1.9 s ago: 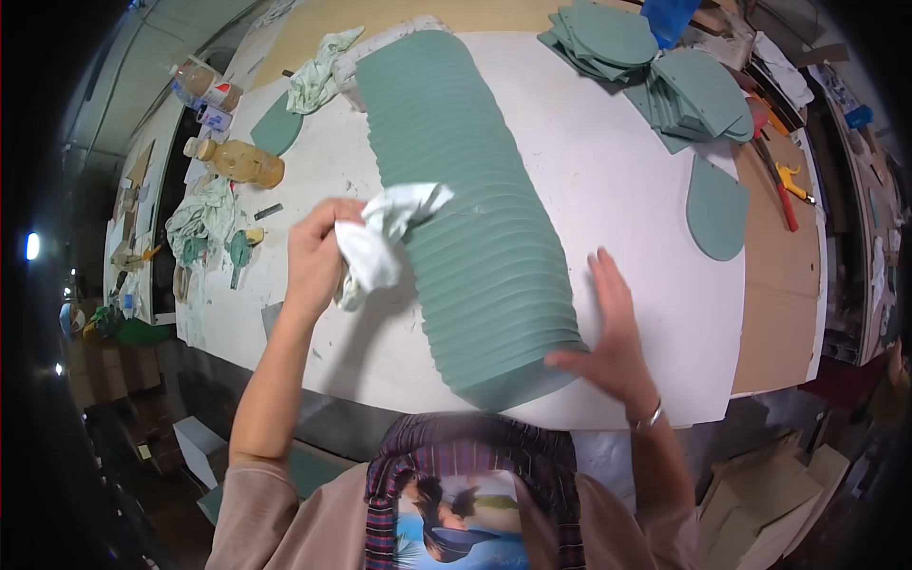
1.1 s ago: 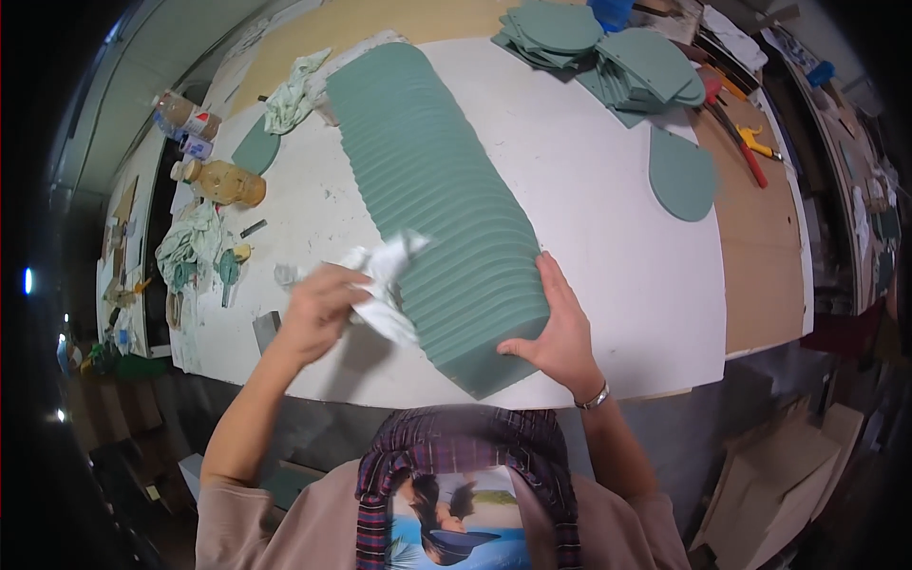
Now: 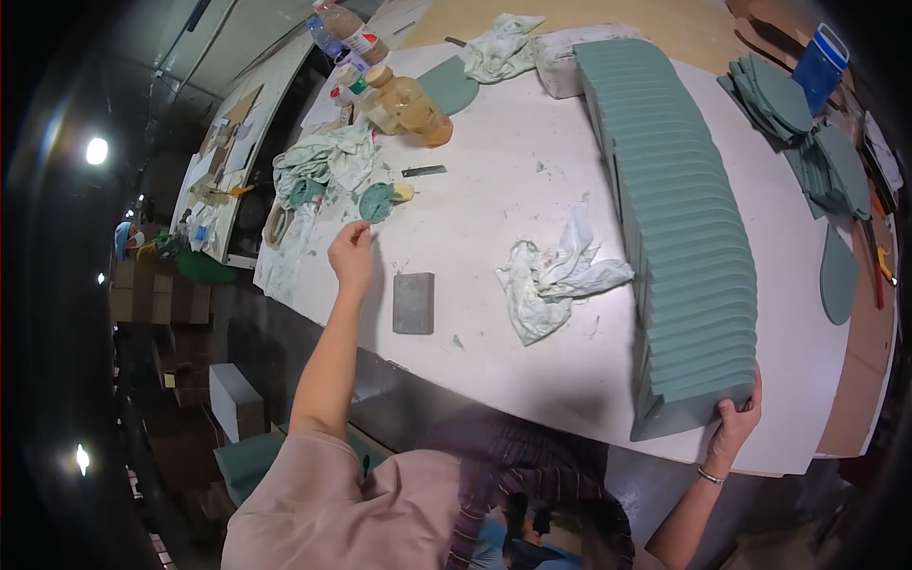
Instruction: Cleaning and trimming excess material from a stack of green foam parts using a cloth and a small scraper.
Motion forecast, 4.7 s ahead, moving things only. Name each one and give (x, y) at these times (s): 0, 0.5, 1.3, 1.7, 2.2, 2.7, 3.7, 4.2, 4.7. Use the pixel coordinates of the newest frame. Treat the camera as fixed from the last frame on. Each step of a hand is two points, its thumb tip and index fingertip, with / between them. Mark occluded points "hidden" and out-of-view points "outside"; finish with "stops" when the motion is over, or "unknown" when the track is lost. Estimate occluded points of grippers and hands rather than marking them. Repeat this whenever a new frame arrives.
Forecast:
small green-coated scraper blade: (365, 220) (352, 215) (792, 333) (800, 338) (809, 366) (807, 366) (821, 377) stops
long stack of green foam parts: (681, 221) (690, 251) (695, 279) (697, 281) (696, 286) stops
left hand: (367, 232)/(367, 224) (346, 228)/(346, 227) (733, 281)/(728, 272) (740, 282)/(741, 276) (755, 310)/(758, 302) (758, 309)/(761, 301) (763, 313)/(769, 333) (762, 318)/(770, 338) (763, 323)/(770, 339)
right hand: (723, 398)/(754, 361) (717, 397)/(742, 376) (696, 395)/(735, 375) stops

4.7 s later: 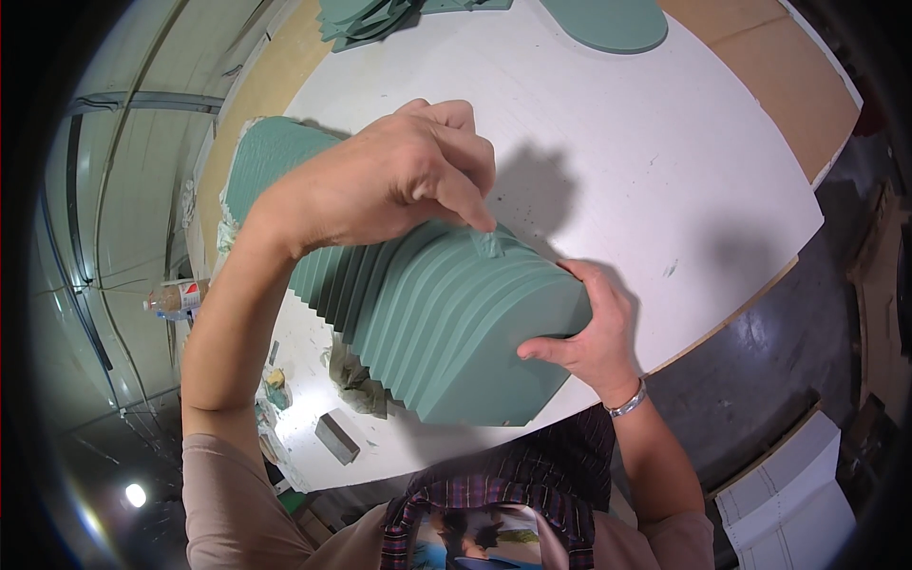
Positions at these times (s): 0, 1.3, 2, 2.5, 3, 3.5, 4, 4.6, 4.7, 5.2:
small green-coated scraper blade: (489, 241) (438, 254) (398, 248) (400, 252) (401, 279) (436, 306) (452, 284) (477, 257) (477, 259) (492, 277)
long stack of green foam parts: (418, 265) (410, 261) (399, 258) (398, 258) (394, 259) (380, 251) stops
left hand: (457, 231)/(490, 229) (400, 246)/(420, 230) (369, 242)/(379, 234) (365, 254)/(374, 240) (376, 289)/(368, 289) (404, 324)/(398, 318) (415, 303)/(408, 294) (442, 272)/(440, 264) (445, 276)/(441, 266) (466, 297)/(456, 288)

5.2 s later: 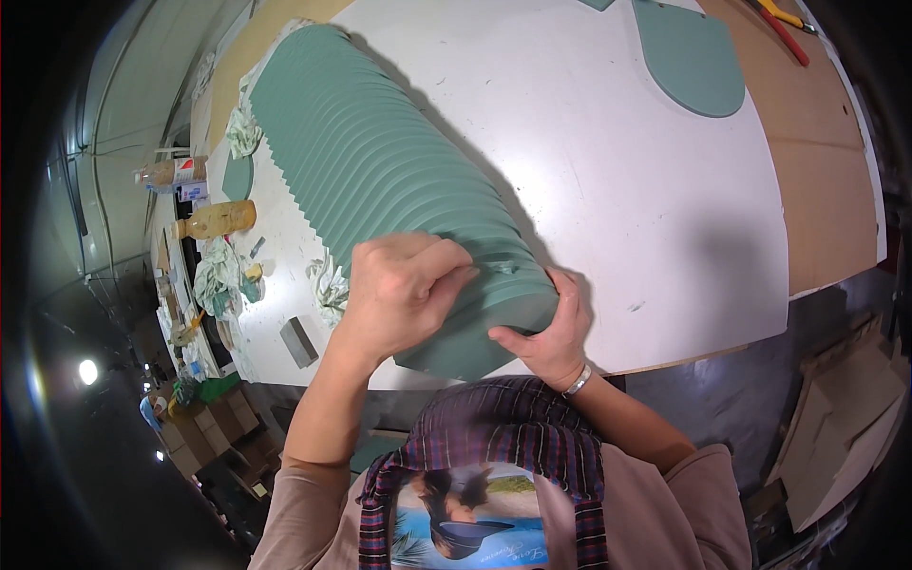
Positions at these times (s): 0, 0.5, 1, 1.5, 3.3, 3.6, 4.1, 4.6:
small green-coated scraper blade: (490, 266) (502, 275) (395, 226) (412, 170) (322, 228) (331, 215) (354, 216) (357, 210)
left hand: (462, 275)/(457, 267) (469, 276)/(468, 267) (379, 236)/(369, 240) (387, 172)/(377, 170) (306, 234)/(304, 241) (319, 222)/(316, 229) (341, 223)/(336, 231) (341, 219)/(336, 228)
right hand: (485, 331)/(552, 266) (485, 330)/(551, 264) (489, 333)/(552, 266) (489, 336)/(552, 269) (502, 331)/(541, 224) (502, 335)/(532, 227) (505, 339)/(534, 230) (509, 339)/(538, 229)

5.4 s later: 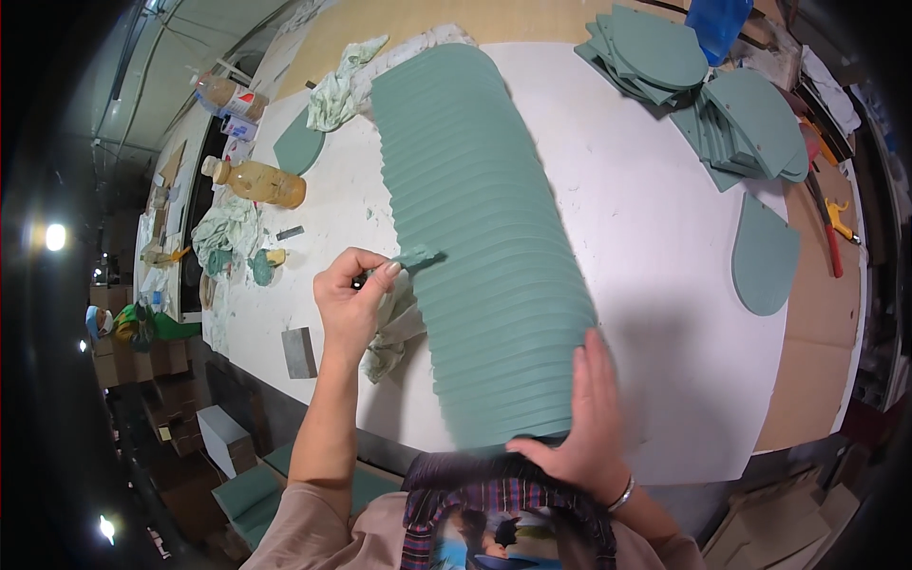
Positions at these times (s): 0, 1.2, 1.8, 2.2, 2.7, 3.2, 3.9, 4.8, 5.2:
small green-coated scraper blade: (406, 261) (386, 174) (423, 149) (430, 141) (441, 137) (438, 132) (397, 145) (385, 198) (389, 211)
long stack of green foam parts: (484, 242) (483, 219) stops
left hand: (394, 263)/(389, 272) (374, 178)/(371, 186) (409, 151)/(399, 153) (415, 143)/(405, 146) (423, 138)/(414, 142) (422, 134)/(412, 142) (384, 150)/(380, 158) (373, 203)/(369, 210) (377, 216)/(373, 223)
right hand: (513, 442)/(582, 347) (510, 415)/(546, 356) stops

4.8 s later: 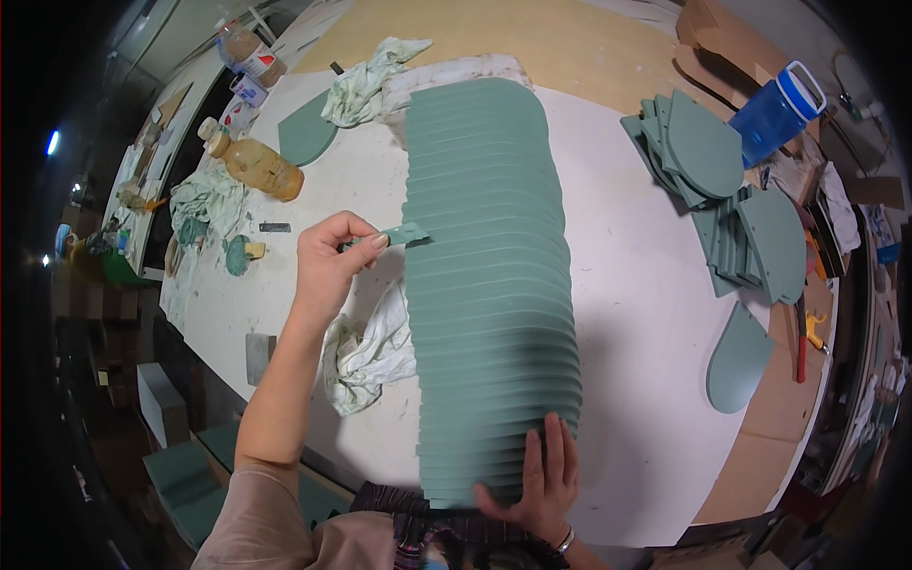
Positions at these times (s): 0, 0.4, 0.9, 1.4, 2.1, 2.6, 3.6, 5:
small green-coated scraper blade: (398, 235) (398, 250) (399, 248) (400, 165) (452, 128) (463, 123) (466, 117) (407, 133)
long stack of green foam parts: (490, 278) (491, 269) (491, 259) stops
left hand: (384, 238)/(377, 244) (385, 253)/(378, 259) (386, 251)/(379, 259) (387, 169)/(383, 178) (436, 121)/(426, 122) (448, 118)/(437, 118) (450, 115)/(439, 116) (392, 134)/(383, 142)

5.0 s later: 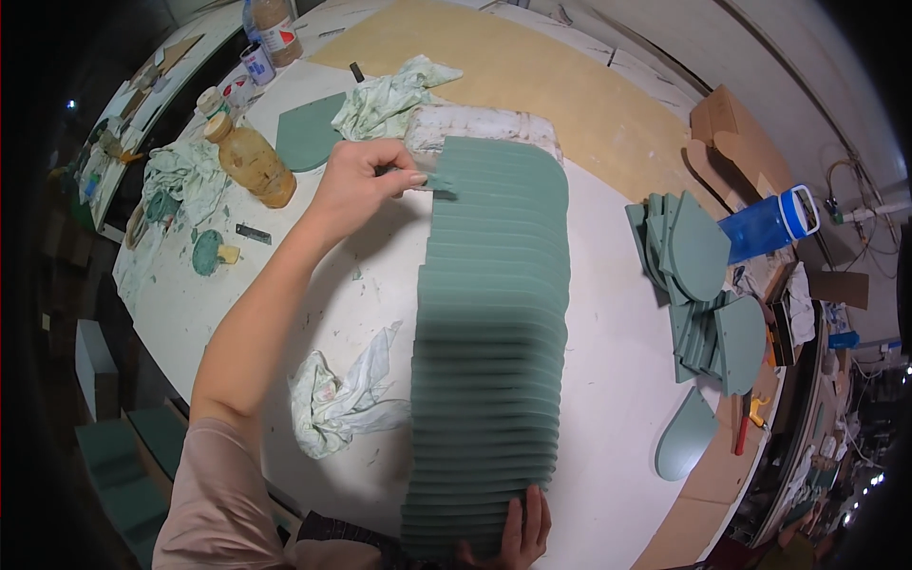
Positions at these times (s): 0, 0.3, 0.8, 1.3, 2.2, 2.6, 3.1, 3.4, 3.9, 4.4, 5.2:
small green-coated scraper blade: (435, 181) (426, 209) (425, 234) (411, 243) (415, 228) (412, 225) (405, 207) (407, 175) (418, 180) (413, 179) (381, 213)
left hand: (419, 177)/(406, 182) (408, 205)/(397, 206) (408, 231)/(397, 231) (394, 245)/(389, 246) (399, 229)/(396, 235) (398, 229)/(395, 235) (391, 212)/(390, 218) (396, 181)/(393, 187) (407, 184)/(405, 189) (399, 185)/(397, 192) (368, 221)/(369, 227)

